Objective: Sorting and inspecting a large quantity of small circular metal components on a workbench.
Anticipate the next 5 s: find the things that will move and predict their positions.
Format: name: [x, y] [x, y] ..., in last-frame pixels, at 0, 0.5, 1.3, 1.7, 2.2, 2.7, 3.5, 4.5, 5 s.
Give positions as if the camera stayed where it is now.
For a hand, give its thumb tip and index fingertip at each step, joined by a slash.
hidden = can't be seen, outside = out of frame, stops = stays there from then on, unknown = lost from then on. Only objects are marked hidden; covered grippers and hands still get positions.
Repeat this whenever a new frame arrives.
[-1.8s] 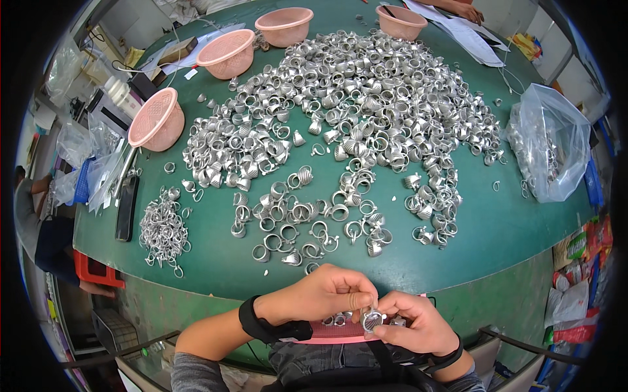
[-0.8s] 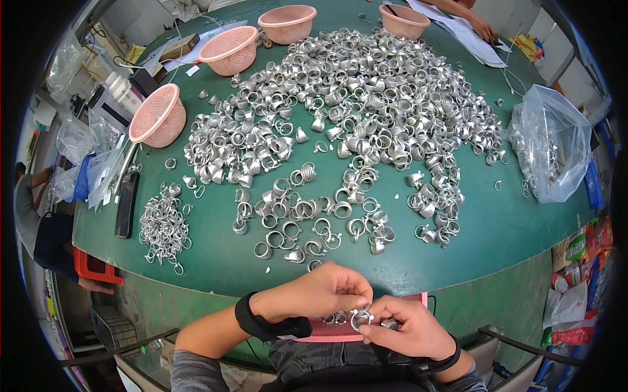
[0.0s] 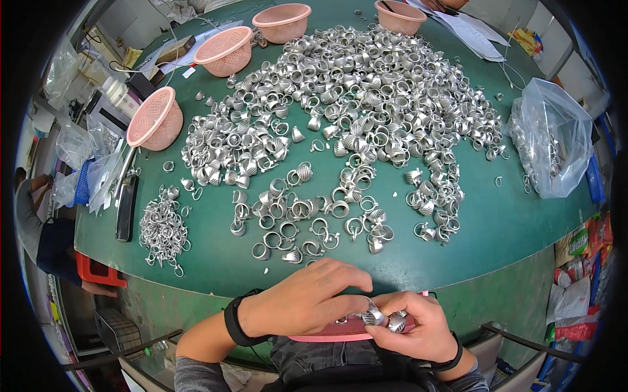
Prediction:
ribbed silver ring piece: [373, 316] [374, 312] [375, 321] [420, 300] [424, 289] [420, 304] [402, 289] [410, 307] [402, 309]
thin silver ring offcut: hidden hidden [359, 315] [304, 298] hidden hidden hidden hidden hidden
ribbed silver ring with stem: hidden hidden hidden hidden hidden [360, 256] [370, 280] [385, 300] [379, 302]
left hand: [341, 308]/[364, 304] [358, 311]/[367, 295] [354, 311]/[359, 308] [279, 290]/[283, 287] [265, 241]/[262, 228] [347, 266]/[345, 260] [362, 290]/[364, 279] [347, 311]/[362, 303] [345, 313]/[365, 309]
right hand: [370, 330]/[382, 312] [369, 324]/[382, 313] [369, 342]/[377, 324] [436, 290]/[421, 287] [436, 274]/[421, 277] [404, 301]/[409, 302] [379, 295]/[381, 269] [377, 315]/[388, 285] [368, 318]/[380, 289]

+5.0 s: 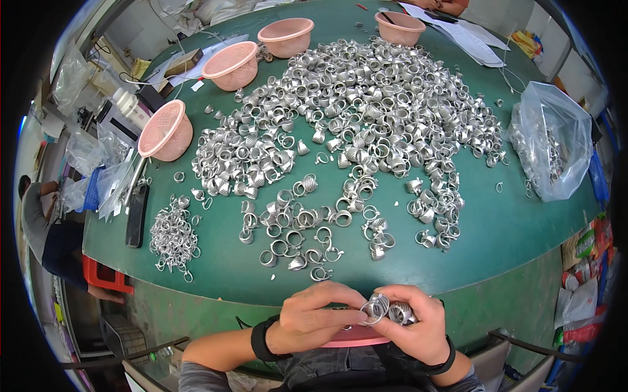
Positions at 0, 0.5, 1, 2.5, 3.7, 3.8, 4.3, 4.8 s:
ribbed silver ring piece: [400, 313] [411, 312] [427, 280] hidden hidden hidden hidden hidden
ribbed silver ring with stem: [378, 306] [389, 312] [415, 276] hidden hidden hidden hidden hidden
thin silver ring offcut: [370, 314] [219, 247] hidden hidden hidden hidden hidden hidden
cluster of joined silver rings: hidden hidden hidden [379, 224] [396, 247] [395, 251] [386, 254] [400, 249]
left hand: [345, 316]/[364, 312] [218, 268]/[217, 266] [190, 254]/[183, 248] [362, 229]/[364, 212] [379, 246]/[377, 248] [380, 246]/[382, 248] [373, 246]/[375, 241] [367, 269]/[370, 264]
right hand: [368, 321]/[379, 293] [390, 324]/[384, 306] [423, 278]/[410, 264] [386, 231]/[389, 231] [413, 240]/[400, 227] [412, 245]/[400, 234] [400, 269]/[396, 252] [397, 276]/[403, 269]

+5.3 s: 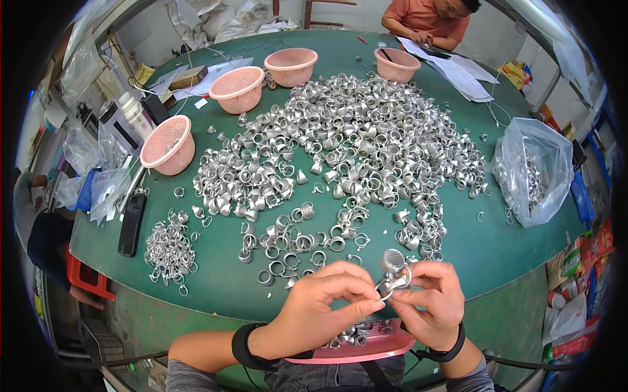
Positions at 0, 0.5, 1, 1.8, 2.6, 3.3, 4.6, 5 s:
pink rectangular plastic tray: [358, 343] [358, 343] [358, 343] [350, 332] [372, 326] hidden [372, 336] [353, 334]
cluster of joined silver rings: [394, 272] [388, 284] [388, 286] hidden hidden hidden hidden hidden
left hand: [375, 308]/[375, 296] [370, 311]/[370, 299] [369, 310]/[376, 296] [296, 331]/[293, 317] [276, 303]/[277, 294] [283, 249]/[289, 246] [303, 303]/[309, 305] [280, 327]/[294, 340]
right hand: [389, 297]/[395, 291] [387, 306]/[409, 282] [390, 304]/[403, 284] [404, 322]/[398, 319] [412, 310]/[409, 308] [406, 262]/[403, 257] [418, 313]/[411, 301] [408, 328]/[400, 325]

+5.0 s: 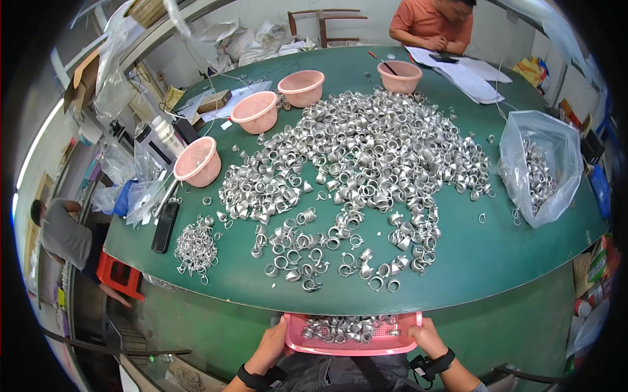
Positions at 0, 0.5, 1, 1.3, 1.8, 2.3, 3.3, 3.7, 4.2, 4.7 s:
ribbed silver ring: [376, 283] [376, 283] [376, 283] [370, 307] [346, 319] [332, 324] hidden hidden hidden hidden
ribbed silver ring: [394, 285] [394, 285] [394, 285] [392, 297] [361, 325] [358, 326] hidden hidden hidden hidden
ribbed silver ring: [384, 269] [384, 269] [384, 269] [384, 269] [384, 269] [384, 269] [372, 288] [381, 314] [365, 316] hidden
ribbed silver ring: [401, 262] [401, 262] [401, 262] [401, 262] [401, 262] [401, 262] [400, 298] [394, 311] [381, 316] hidden
left hand: [285, 322]/[298, 336] [283, 325]/[273, 332] [375, 310]/[372, 300] [359, 321]/[360, 314] [345, 336]/[349, 324] [331, 342]/[336, 332] [377, 301]/[371, 297] [370, 330]/[374, 323] [359, 331]/[359, 326] [343, 351]/[348, 343]
right hand: [410, 333]/[402, 329] [400, 328]/[394, 319] [404, 316]/[415, 312] [388, 308]/[396, 293] [359, 336]/[358, 314] [380, 329]/[377, 310] [399, 310]/[407, 289] [392, 326]/[394, 304] [383, 331]/[388, 309] [411, 289]/[417, 274]

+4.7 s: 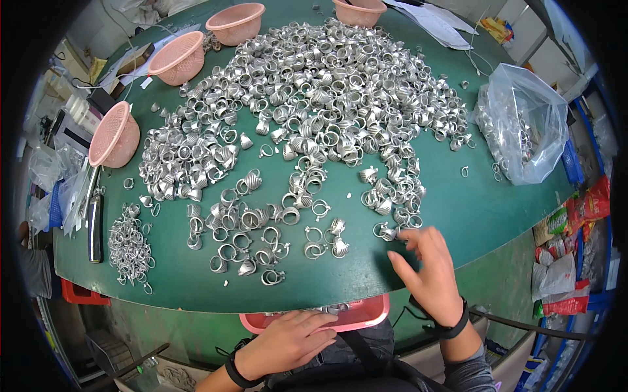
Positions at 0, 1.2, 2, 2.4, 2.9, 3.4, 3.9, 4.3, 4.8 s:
ribbed silver ring with stem: [385, 231] [359, 307] [354, 310] [354, 315] [354, 311] [356, 312] hidden hidden hidden
thin silver ring offcut: hidden hidden hidden hidden [343, 304] [340, 314] [158, 274] hidden hidden
cluster of ribbed silver rings: [339, 238] [339, 238] [339, 238] [339, 238] [339, 238] [339, 238] [339, 238] [336, 253] [338, 282]
left hand: [328, 342]/[331, 332] [337, 313]/[342, 302] [347, 322]/[336, 305] [345, 320]/[340, 306] [342, 319]/[339, 286] [344, 323]/[345, 298] [165, 280]/[154, 268] [142, 274]/[134, 266] [331, 301]/[326, 286]
right hand: [396, 261]/[402, 243] [368, 301]/[351, 290] [361, 318]/[361, 300] [363, 322]/[357, 304] [353, 323]/[359, 307] [357, 322]/[363, 306] [377, 273]/[378, 271] [348, 266]/[355, 256] [354, 286]/[352, 280]

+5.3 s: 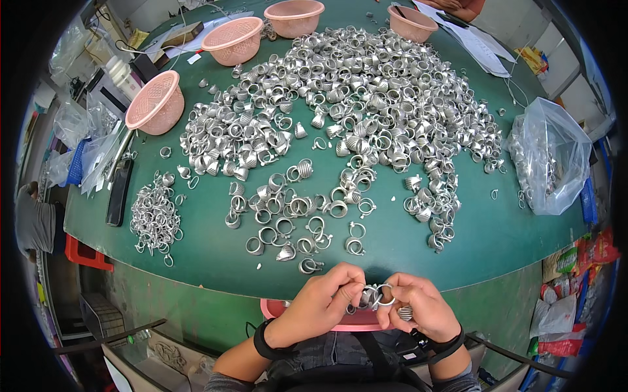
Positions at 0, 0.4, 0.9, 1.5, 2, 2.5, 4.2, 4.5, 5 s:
cluster of ribbed silver rings: [376, 296] [377, 287] [381, 295] [385, 288] [387, 293] [382, 278] [376, 299] [372, 300] [372, 296]
left hand: [359, 291]/[360, 286] [366, 297]/[360, 287] [370, 302]/[370, 292] [377, 310]/[373, 292] [374, 306]/[372, 295] [373, 302]/[371, 290] [346, 314]/[339, 304] [365, 310]/[361, 314] [365, 306]/[363, 313]
right hand: [393, 288]/[385, 297] [386, 302]/[386, 301] [396, 296]/[392, 301] [401, 286]/[394, 301] [401, 289]/[394, 304] [389, 297]/[388, 296] [389, 307]/[391, 300] [379, 319]/[389, 304] [384, 320]/[393, 306]

